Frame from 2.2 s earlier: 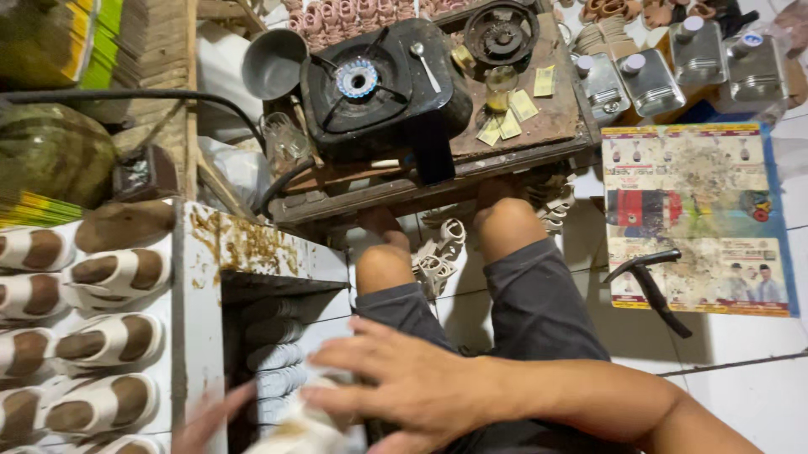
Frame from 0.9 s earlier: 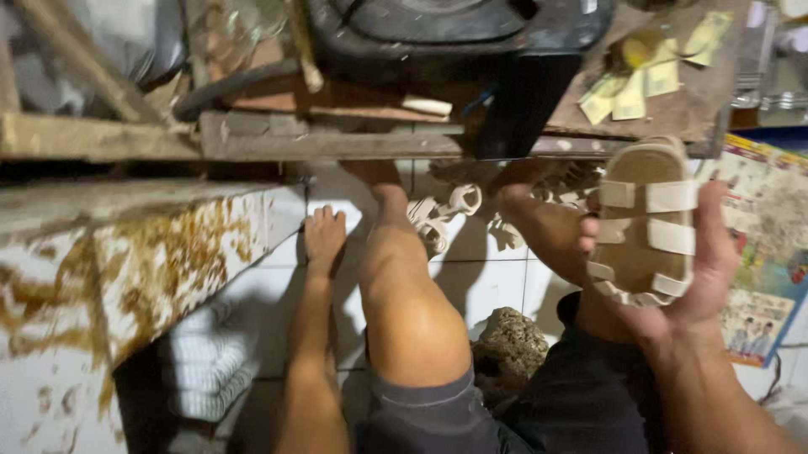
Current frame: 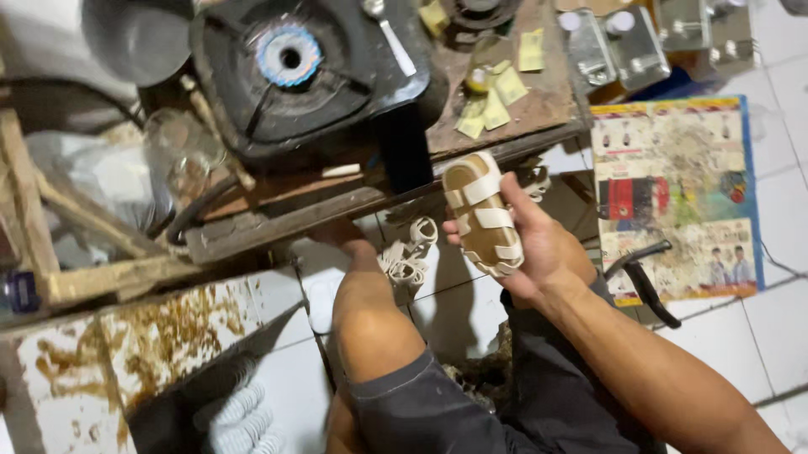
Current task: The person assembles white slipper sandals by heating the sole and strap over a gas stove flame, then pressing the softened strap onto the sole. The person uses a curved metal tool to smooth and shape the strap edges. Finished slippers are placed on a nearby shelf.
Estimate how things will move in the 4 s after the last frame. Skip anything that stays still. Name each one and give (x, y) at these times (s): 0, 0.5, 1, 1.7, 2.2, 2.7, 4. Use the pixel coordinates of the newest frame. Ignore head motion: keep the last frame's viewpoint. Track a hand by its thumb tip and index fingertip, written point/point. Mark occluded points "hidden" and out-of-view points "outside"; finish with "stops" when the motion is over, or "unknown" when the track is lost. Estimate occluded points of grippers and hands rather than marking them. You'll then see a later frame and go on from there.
white strapped sandal upper on brown last: (482, 213) (485, 204) (476, 197) stops
white ribbed sandal sole: hidden (306, 346) outside outside outside (138, 54) (120, 58)
left hand: (372, 361)/(364, 347) (304, 352)/(299, 331) outside outside outside (95, 24)/outside (126, 50)/(102, 26)
right hand: (513, 174)/(460, 184) (520, 163)/(458, 173) (484, 176)/(454, 165) (477, 182)/(453, 162) (481, 185)/(456, 166) (484, 178)/(457, 161) (501, 160)/(456, 158)

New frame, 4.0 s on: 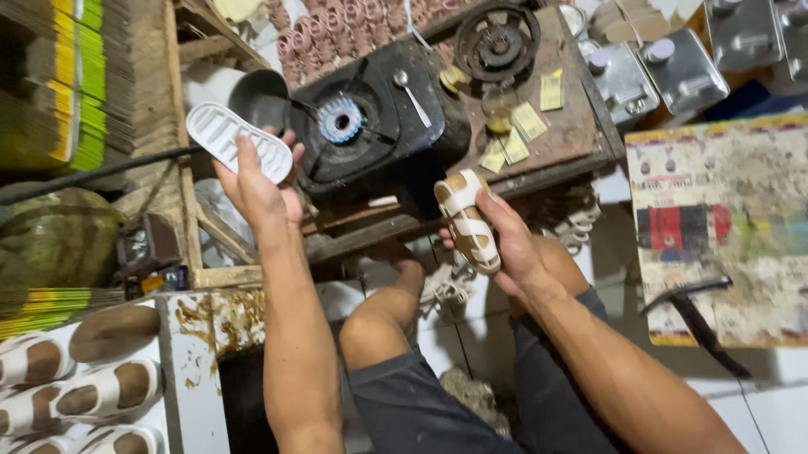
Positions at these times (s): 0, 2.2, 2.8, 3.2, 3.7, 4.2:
white strapped sandal upper on brown last: (468, 222) (301, 101) (305, 112) (435, 139) (527, 253) (510, 349)
white ribbed sandal sole: (239, 141) (423, 253) (391, 233) (313, 139) (312, 203) (437, 353)
left hand: (240, 138)/(232, 124) (415, 235)/(416, 220) (386, 242)/(393, 217) (339, 158)/(306, 138) (311, 207)/(310, 183) (385, 344)/(409, 293)
right hand: (484, 191)/(454, 191) (298, 107)/(307, 94) (299, 124)/(303, 107) (433, 112)/(414, 126) (553, 227)/(502, 228) (501, 382)/(517, 314)

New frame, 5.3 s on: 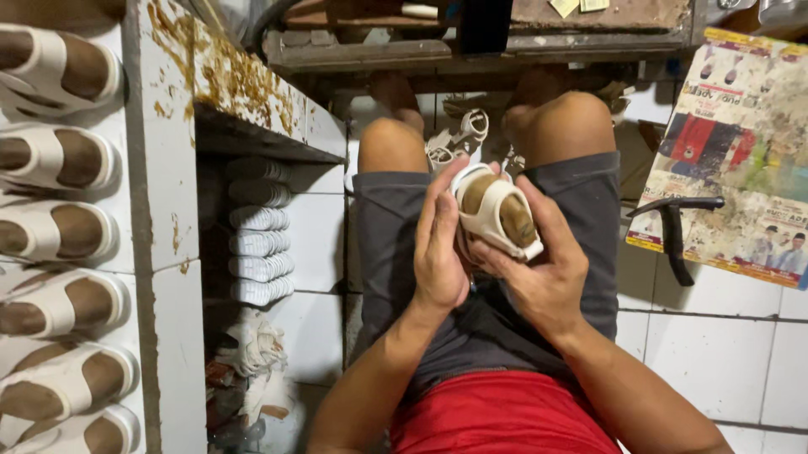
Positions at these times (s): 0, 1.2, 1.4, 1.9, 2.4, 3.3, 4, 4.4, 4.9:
white strapped sandal upper on brown last: (497, 217) (473, 289) (473, 288) (480, 285) (485, 301) (566, 317) (514, 365) (508, 365) (508, 370)
white ribbed sandal sole: (467, 202) (450, 250) (451, 248) (452, 254) (456, 269) (537, 286) (503, 319) (499, 320) (500, 325)
left hand: (442, 195)/(466, 158) (415, 276)/(443, 232) (415, 277)/(443, 233) (423, 282)/(450, 241) (431, 304)/(451, 263) (508, 356)/(526, 283) (476, 333)/(495, 322) (469, 335)/(490, 328) (469, 342)/(494, 332)
right hand: (477, 250)/(521, 183) (458, 315)/(498, 264) (456, 318)/(499, 264) (457, 315)/(501, 259) (461, 329)/(498, 270) (609, 322)/(604, 259) (520, 370)/(532, 321) (509, 367)/(521, 324) (510, 373)/(522, 327)

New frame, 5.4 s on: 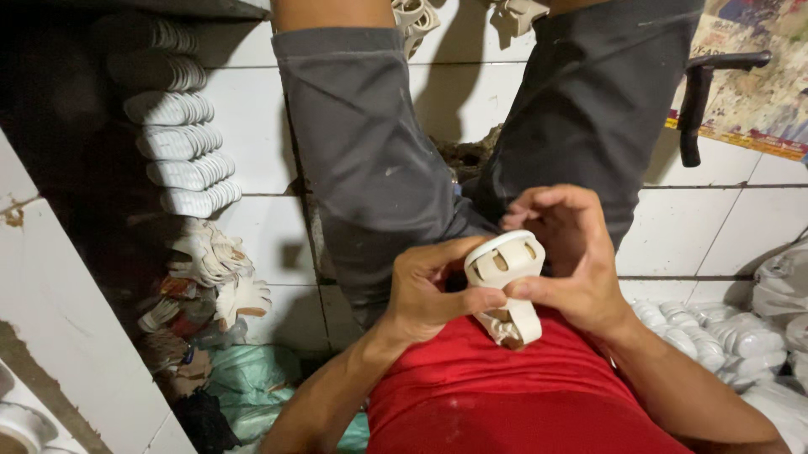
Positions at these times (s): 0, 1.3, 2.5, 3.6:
white strapped sandal upper on brown last: (506, 285) (484, 24) outside (492, 201)
white ribbed sandal sole: (500, 243) (508, 36) (517, 20) (517, 149)
left hand: (496, 299)/(500, 246) (517, 76)/outside (538, 34)/outside (496, 216)/(501, 127)
right hand: (513, 289)/(540, 197) (496, 149)/(563, 57) (547, 62)/(502, 86) (553, 174)/(541, 130)

